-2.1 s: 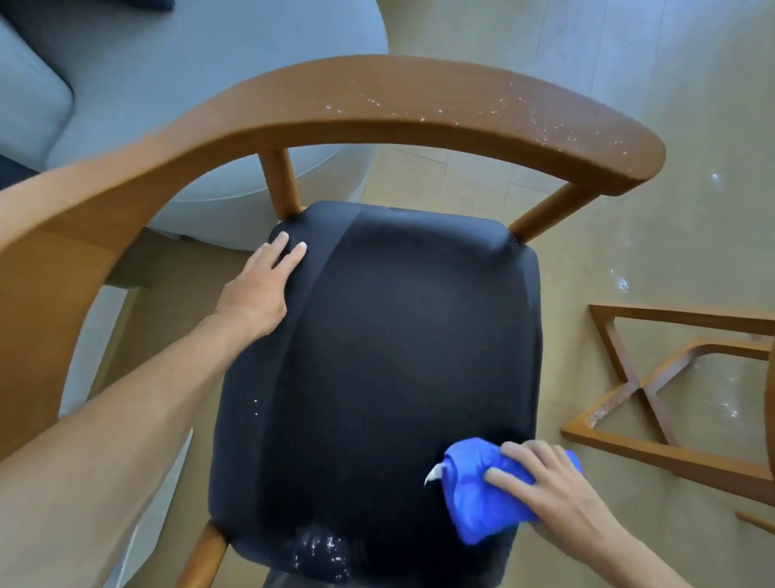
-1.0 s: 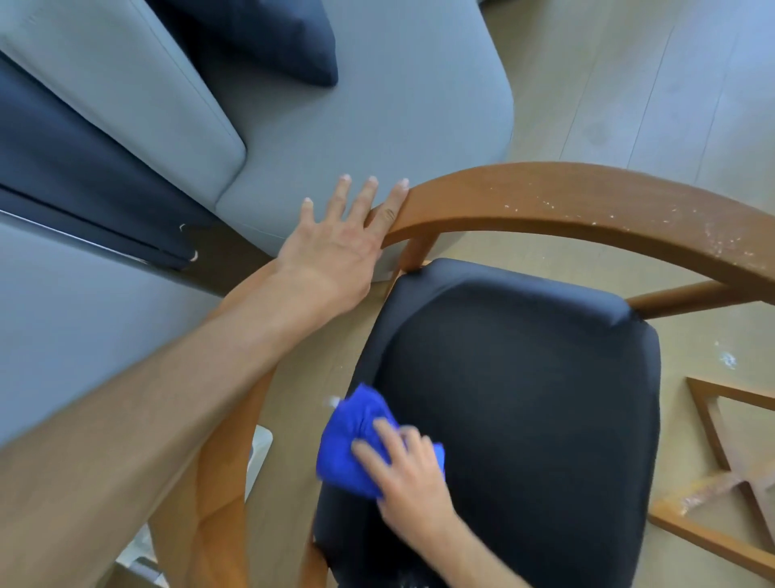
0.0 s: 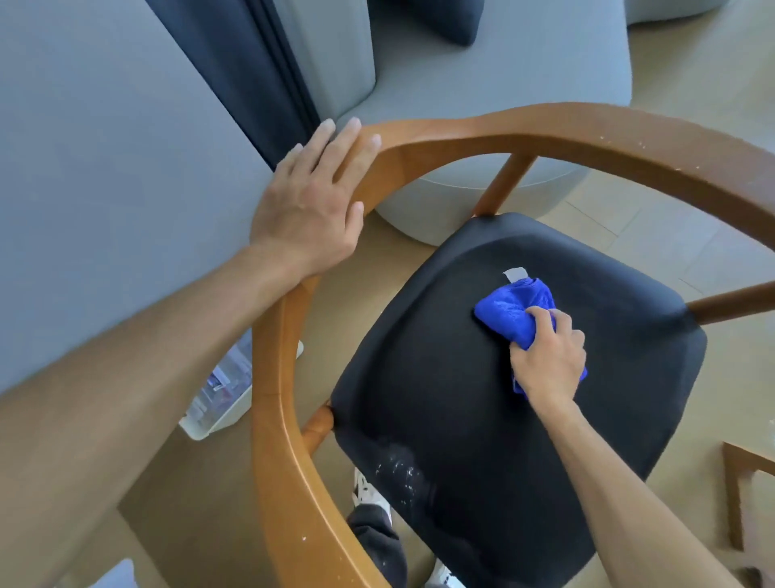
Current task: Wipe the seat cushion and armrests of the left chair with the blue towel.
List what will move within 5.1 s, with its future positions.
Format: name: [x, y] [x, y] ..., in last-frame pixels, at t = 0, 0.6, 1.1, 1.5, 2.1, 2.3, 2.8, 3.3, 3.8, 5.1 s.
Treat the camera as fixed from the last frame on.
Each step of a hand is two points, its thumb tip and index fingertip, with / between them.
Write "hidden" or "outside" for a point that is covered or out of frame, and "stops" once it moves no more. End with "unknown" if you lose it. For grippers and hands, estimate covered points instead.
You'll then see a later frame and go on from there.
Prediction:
blue towel: [521, 315] [437, 534] [439, 534] [362, 391] [480, 571] [374, 412] outside [601, 299] [559, 534] [622, 317]
left hand: [354, 201]/[366, 136] [348, 192]/[358, 133] [309, 277]/[290, 218] [300, 311]/[276, 258] stops
right hand: [523, 344]/[533, 314] [461, 528]/[451, 543] outside/[441, 558] [383, 410]/[365, 381] [503, 558]/[486, 571] [398, 407]/[368, 397] outside [602, 323]/[611, 298] [606, 530]/[570, 523] [637, 349]/[637, 314]

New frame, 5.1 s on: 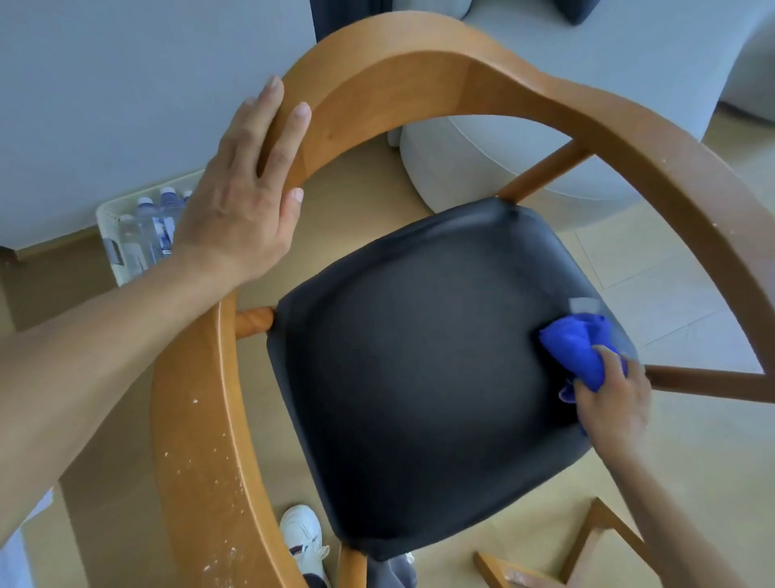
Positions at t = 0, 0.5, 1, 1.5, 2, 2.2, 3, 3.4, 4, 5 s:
blue towel: [581, 348] [382, 482] [119, 412] outside [224, 584] outside outside [213, 445] [198, 466] [290, 104]
left hand: [295, 183]/[293, 102] [271, 167]/[289, 110] [159, 235]/[201, 224] [248, 351]/[272, 303] [240, 365]/[279, 336] [250, 367]/[273, 340] [248, 359]/[270, 336] [221, 336]/[275, 321] [141, 426]/[217, 373] [313, 164]/[361, 107]
right hand: [580, 382]/[596, 351] [406, 511]/[385, 471] [69, 478]/[114, 396] outside [162, 529]/[259, 507] outside outside [153, 395]/[225, 389] [155, 410]/[217, 389] [243, 442]/[248, 452]

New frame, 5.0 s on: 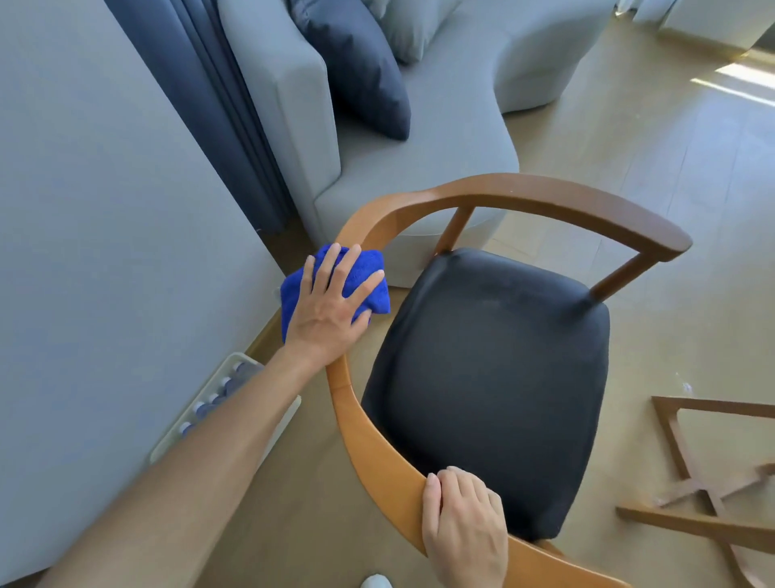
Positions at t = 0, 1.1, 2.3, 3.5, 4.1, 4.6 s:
blue towel: [333, 289] [365, 227] [439, 190] [505, 186] [710, 245] [443, 184]
left hand: [360, 309]/[369, 267] [385, 254]/[343, 192] [407, 193]/[386, 175] [408, 192]/[380, 188] [406, 193]/[379, 188] [402, 200]/[378, 191]
right hand: [436, 478]/[438, 491] [423, 434]/[419, 422] [413, 191]/[418, 182] [479, 188]/[486, 166] [708, 223]/[725, 219] [423, 186]/[426, 175]

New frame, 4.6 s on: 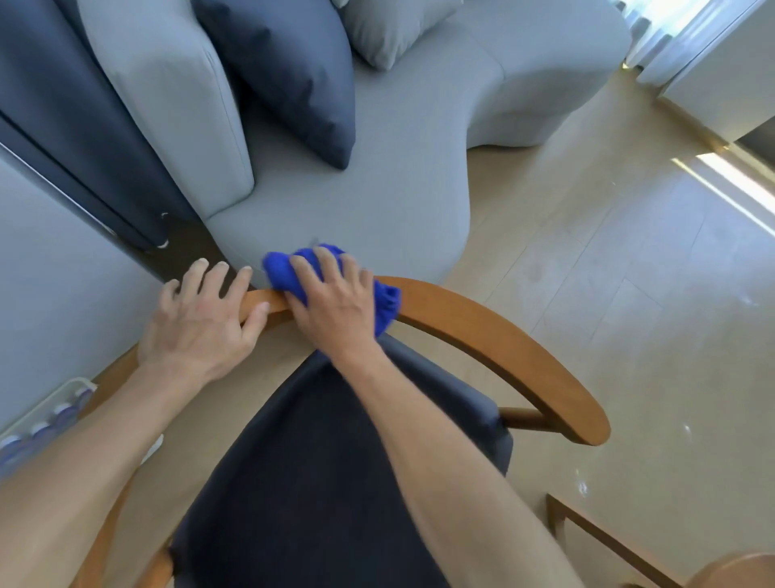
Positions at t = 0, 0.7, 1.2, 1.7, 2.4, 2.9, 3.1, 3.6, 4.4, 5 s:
blue towel: [331, 285] [575, 413] [389, 405] [408, 412] [243, 578] [422, 385] [300, 469] [469, 459] [449, 579] [432, 546]
left hand: [259, 304]/[239, 274] [260, 301]/[238, 272] [261, 299]/[238, 265] [259, 299]/[235, 264] [260, 298]/[237, 264] [260, 299]/[240, 263] [260, 299]/[238, 262] [260, 297]/[238, 261] [262, 304]/[237, 263] [320, 367]/[322, 355]
right hand: [299, 285]/[313, 265] [566, 396]/[587, 388] [364, 416]/[381, 395] [413, 428]/[400, 402] outside [408, 389]/[425, 367] [297, 505]/[291, 474] [469, 482]/[470, 446] outside/[444, 574] [443, 543]/[445, 484]

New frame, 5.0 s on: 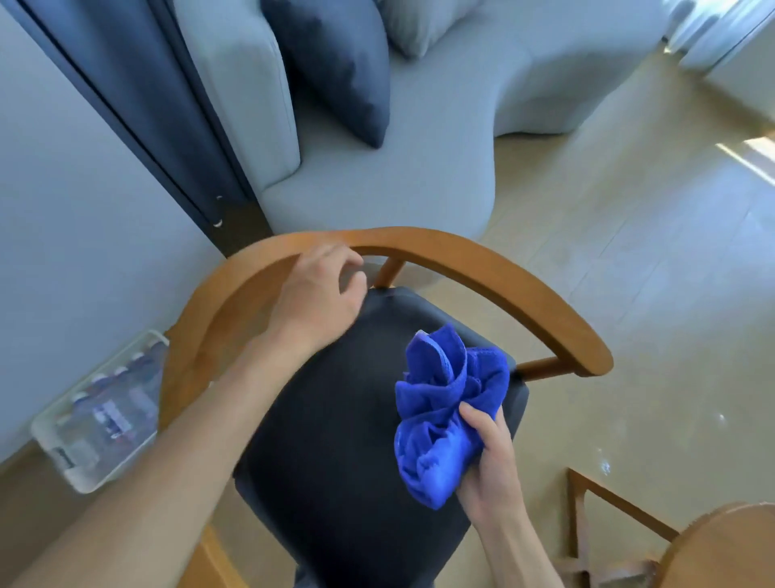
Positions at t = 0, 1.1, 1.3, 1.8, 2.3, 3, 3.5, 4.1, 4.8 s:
right hand: [453, 406]/[457, 371] outside unknown

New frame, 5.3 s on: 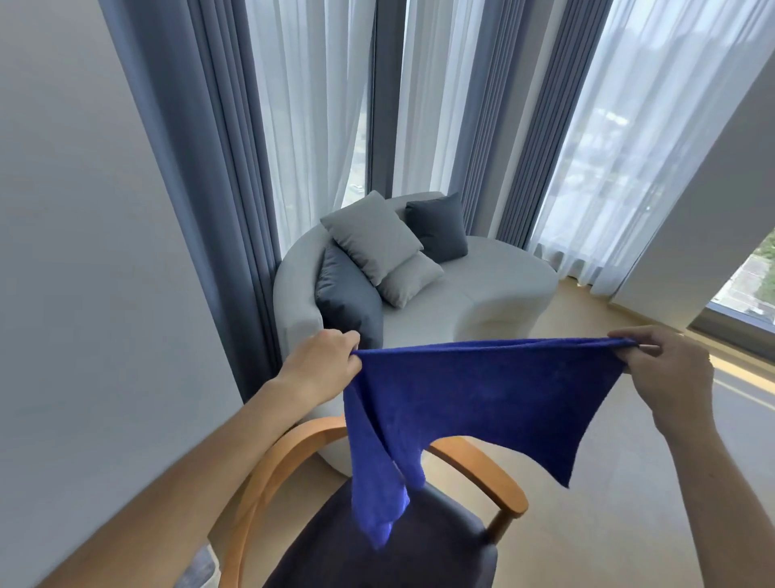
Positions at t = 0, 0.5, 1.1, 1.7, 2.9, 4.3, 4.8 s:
blue towel: [466, 400] [424, 404] [391, 406] [393, 393] [370, 378] [380, 413] [416, 429]
left hand: [351, 351]/[347, 358] [375, 281]/[370, 293] [391, 279]/[385, 292] [391, 270]/[387, 285] [362, 250]/[362, 265] [306, 281]/[318, 296] [280, 314]/[302, 321]
right hand: [618, 345]/[606, 329] [548, 426]/[553, 417] [418, 445]/[415, 434] [391, 428]/[397, 425] [364, 478]/[353, 468] [466, 459]/[450, 440] [494, 441]/[490, 432]

